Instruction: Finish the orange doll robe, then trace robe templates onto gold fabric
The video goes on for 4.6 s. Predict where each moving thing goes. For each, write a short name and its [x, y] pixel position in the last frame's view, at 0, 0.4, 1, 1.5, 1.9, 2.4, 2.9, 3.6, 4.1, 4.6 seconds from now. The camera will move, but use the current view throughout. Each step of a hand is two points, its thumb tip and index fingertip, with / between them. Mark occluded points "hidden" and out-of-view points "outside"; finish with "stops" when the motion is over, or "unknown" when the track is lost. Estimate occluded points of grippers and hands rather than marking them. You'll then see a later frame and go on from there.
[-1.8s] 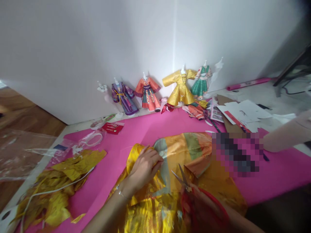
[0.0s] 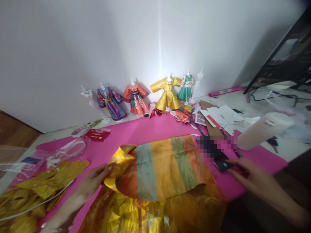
gold patterned satin fabric: [158, 191] [151, 190] [156, 177] [146, 181] [151, 179] [150, 181] [140, 189] [144, 177] [135, 179] [151, 187]
left hand: [115, 167]/[113, 170] [79, 153]/[84, 149] [113, 137]/[119, 138] outside/[74, 226] unknown
right hand: [230, 170]/[225, 163] [193, 172]/[187, 172] [189, 114]/[188, 118] [176, 126]/[175, 122] [167, 174]/[157, 169] [167, 159]/[164, 161] unknown

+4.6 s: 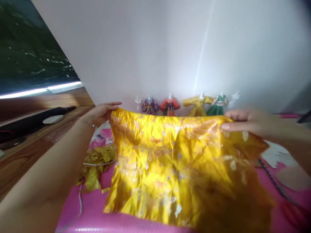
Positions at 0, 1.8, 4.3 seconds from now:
gold patterned satin fabric: [182, 168] [171, 108] [170, 111]
left hand: [120, 109]/[123, 104] [116, 66]/[116, 63] unknown
right hand: [224, 122]/[226, 123] [230, 61]/[235, 65] [256, 60]/[255, 69]

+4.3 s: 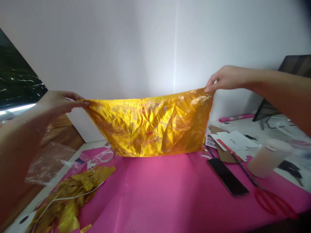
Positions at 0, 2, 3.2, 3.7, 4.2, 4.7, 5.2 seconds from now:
gold patterned satin fabric: [153, 125] [167, 124] [149, 193] [166, 195] [165, 189] stops
right hand: [207, 84]/[210, 88] [199, 101]/[204, 107] [187, 171]/[190, 173] unknown

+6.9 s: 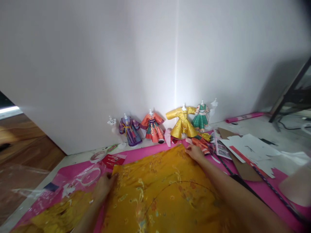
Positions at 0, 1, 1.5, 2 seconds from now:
gold patterned satin fabric: [163, 194] [158, 192] [171, 203] [175, 210]
left hand: [116, 172]/[113, 178] [116, 172]/[115, 175] [122, 163]/[121, 165] [124, 164]/[121, 161]
right hand: [185, 150]/[187, 149] [180, 144]/[182, 144] unknown

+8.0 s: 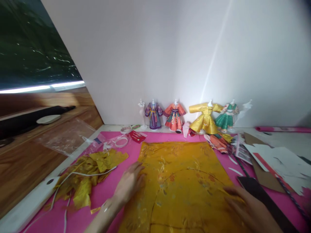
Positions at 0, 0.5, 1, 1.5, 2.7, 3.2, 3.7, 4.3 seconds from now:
white paper robe template: [282, 162] [282, 162] [282, 162] [282, 162] [282, 162] [279, 154] [275, 148] [273, 132]
left hand: [141, 174]/[143, 169] [154, 160]/[152, 151] [150, 154]/[148, 147] [149, 153]/[148, 146] stops
right hand: [225, 196]/[224, 190] [198, 157]/[199, 150] [198, 157]/[200, 149] [199, 156]/[201, 147] unknown

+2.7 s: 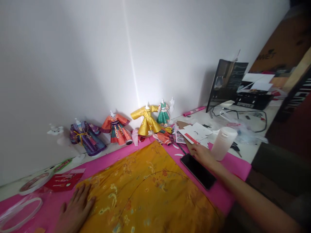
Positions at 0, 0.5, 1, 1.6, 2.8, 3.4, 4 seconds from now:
white paper robe template: [197, 132] [196, 131] [193, 128] [188, 118] [109, 212] outside [90, 232]
left hand: [91, 197]/[88, 185] [91, 197]/[88, 185] [91, 197]/[88, 186] [92, 196]/[89, 186] outside/[126, 226] outside outside

